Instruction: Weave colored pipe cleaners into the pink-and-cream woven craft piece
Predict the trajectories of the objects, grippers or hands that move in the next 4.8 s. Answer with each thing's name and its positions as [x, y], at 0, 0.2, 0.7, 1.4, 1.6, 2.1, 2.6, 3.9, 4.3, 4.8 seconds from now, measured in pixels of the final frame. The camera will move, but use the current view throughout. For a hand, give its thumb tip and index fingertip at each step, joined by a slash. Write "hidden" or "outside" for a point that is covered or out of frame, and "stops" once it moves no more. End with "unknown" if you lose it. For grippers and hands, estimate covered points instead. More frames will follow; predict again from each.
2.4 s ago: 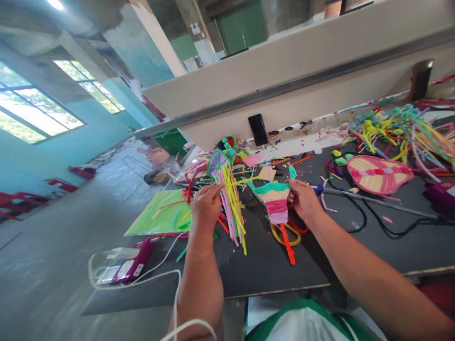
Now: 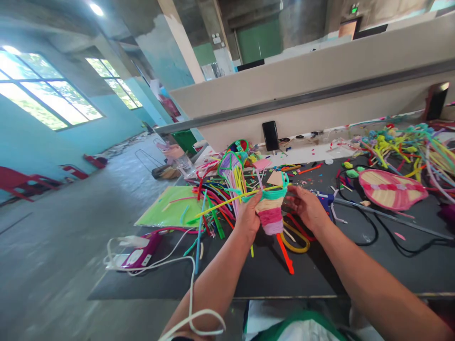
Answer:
pink, cream and teal woven craft piece with orange stem: [270, 212] [268, 210] [275, 214] [281, 225] [282, 229] [280, 228] [278, 228] [272, 223] [280, 235] [276, 234]
yellow pipe cleaner: [238, 198] [239, 199] [247, 198] [251, 208] [252, 219] [252, 208] [254, 193] [276, 198] [268, 192] [263, 180]
left hand: [264, 192]/[263, 187] [260, 192]/[258, 185] [269, 196]/[268, 184] [279, 206]/[279, 192] [281, 209]/[282, 195] [281, 205]/[284, 200] [280, 206]/[282, 200] [271, 198]/[271, 192] [288, 209]/[285, 209] [282, 207]/[281, 204]
right hand: [298, 188]/[291, 188] [300, 190]/[295, 187] [290, 196]/[284, 191] [291, 198]/[286, 194] [292, 203]/[285, 195] [293, 202]/[288, 202] [291, 197]/[289, 199] [300, 192]/[297, 180] [270, 187]/[262, 182] [263, 180]/[261, 183]

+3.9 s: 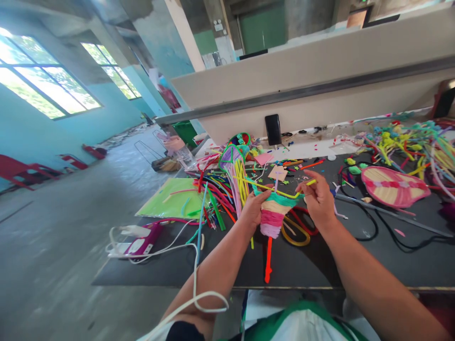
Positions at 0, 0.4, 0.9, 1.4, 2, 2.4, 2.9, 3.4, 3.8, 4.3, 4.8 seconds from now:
pink, cream and teal woven craft piece with orange stem: [273, 216] [282, 229] [277, 227] [281, 222] [284, 226] [285, 227] [285, 229] [278, 215] stops
yellow pipe cleaner: [279, 192] [270, 185] [266, 174] [287, 192] [295, 194] [297, 194] [300, 197] [281, 191] [283, 189] [274, 187] [274, 190]
left hand: [273, 192]/[273, 186] [290, 203]/[286, 203] [285, 201]/[283, 198] [285, 203]/[286, 195] [290, 204]/[290, 199] [292, 204]/[291, 200] [294, 208]/[296, 201] [278, 195]/[278, 192] [279, 195]/[280, 191] [274, 192]/[272, 192] [275, 193]/[273, 192]
right hand: [303, 187]/[300, 174] [273, 181]/[265, 176] [267, 173]/[264, 176] [286, 179]/[286, 185] [300, 177]/[296, 184] [308, 171]/[303, 175] [314, 170]/[309, 173] [300, 180]/[299, 174] [290, 190]/[289, 194] [282, 191]/[282, 192] [278, 195]/[278, 195]

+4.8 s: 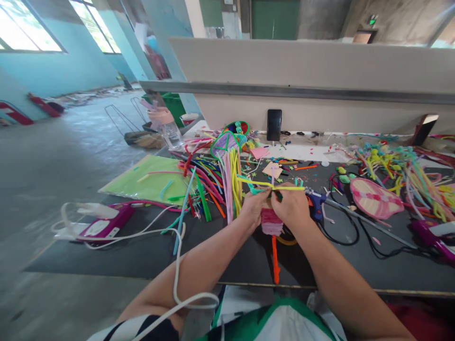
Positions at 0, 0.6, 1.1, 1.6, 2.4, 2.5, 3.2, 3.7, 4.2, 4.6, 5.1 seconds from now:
pink, cream and teal woven craft piece with orange stem: [272, 216] [277, 210] [276, 212] [277, 212] [271, 217] [271, 217] [274, 219] [275, 219] [270, 223] [263, 225] [262, 219]
yellow pipe cleaner: [272, 187] [282, 181] [280, 185] [279, 184] [271, 188] [271, 188] [276, 190] [271, 192] [274, 198] [276, 197] [273, 195]
left hand: [273, 190]/[270, 188] [260, 178]/[246, 165] unknown
right hand: [274, 192]/[274, 192] [284, 187]/[284, 191] [285, 187]/[285, 193] [286, 186]/[287, 192] [280, 190]/[280, 194] [280, 190]/[280, 194] [282, 187]/[284, 189] [277, 192]/[275, 185] [273, 200]/[270, 200] [273, 199]/[270, 202] [280, 194]/[277, 201]

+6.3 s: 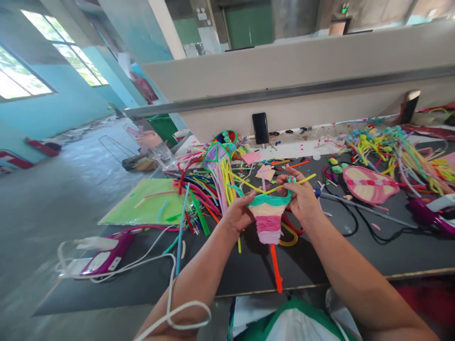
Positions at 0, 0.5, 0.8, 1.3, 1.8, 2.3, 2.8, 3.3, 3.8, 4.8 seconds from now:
pink, cream and teal woven craft piece with orange stem: [268, 220] [263, 215] [262, 209] [275, 208] [274, 213] [271, 212] [268, 211] [268, 210] [267, 211] [276, 211]
yellow pipe cleaner: [272, 190] [260, 189] [262, 184] [275, 181] [270, 186] [269, 187] [265, 185] [266, 186] [265, 187] [271, 186]
left hand: [256, 194]/[262, 190] [255, 195]/[255, 188] [257, 190]/[254, 186] [272, 191]/[271, 182] [268, 196]/[267, 182] [265, 191]/[269, 183] [263, 190]/[267, 183] [262, 189]/[267, 184] [261, 190]/[268, 185] [276, 191]/[279, 185]
right hand: [284, 185]/[290, 169] [286, 194]/[282, 170] [274, 196]/[271, 177] [284, 180]/[283, 177] [280, 180]/[279, 185] [277, 184]/[281, 182] [279, 185]/[279, 183] [282, 184]/[282, 184] stops

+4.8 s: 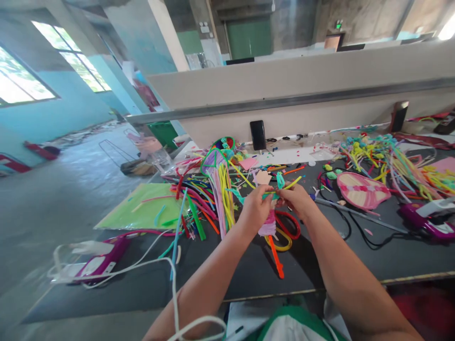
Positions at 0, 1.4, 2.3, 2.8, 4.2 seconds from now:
left hand: [269, 196]/[272, 191] [266, 203]/[270, 199] [258, 196]/[260, 188] [256, 199]/[262, 194] [264, 201]/[266, 202]

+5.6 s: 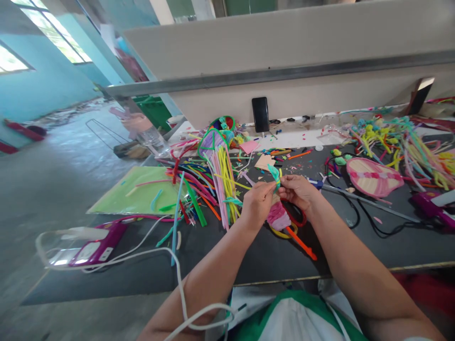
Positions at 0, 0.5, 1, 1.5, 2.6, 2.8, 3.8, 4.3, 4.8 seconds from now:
pink, cream and teal woven craft piece with orange stem: [277, 211] [276, 211] [277, 211] [277, 211] [275, 208] [275, 208] [276, 209] [274, 206] [280, 192]
yellow pipe cleaner: [248, 188] [245, 188] [244, 189] [245, 189] [268, 181] [268, 182] [277, 180] [275, 173] [273, 167]
left hand: [273, 188]/[279, 184] [273, 188]/[278, 184] [273, 188]/[278, 184] [274, 189]/[279, 188] [263, 182]/[264, 174] [264, 184]/[264, 181] [278, 180]/[278, 182] [289, 175]/[285, 176] [236, 181]/[223, 172]
right hand: [277, 181]/[280, 182] [276, 178]/[278, 180] [276, 181]/[276, 179] [274, 182]/[277, 183] [275, 181]/[277, 182] [275, 181]/[278, 182] [276, 183]/[279, 183] [279, 181]/[283, 183] [296, 170]/[296, 173]

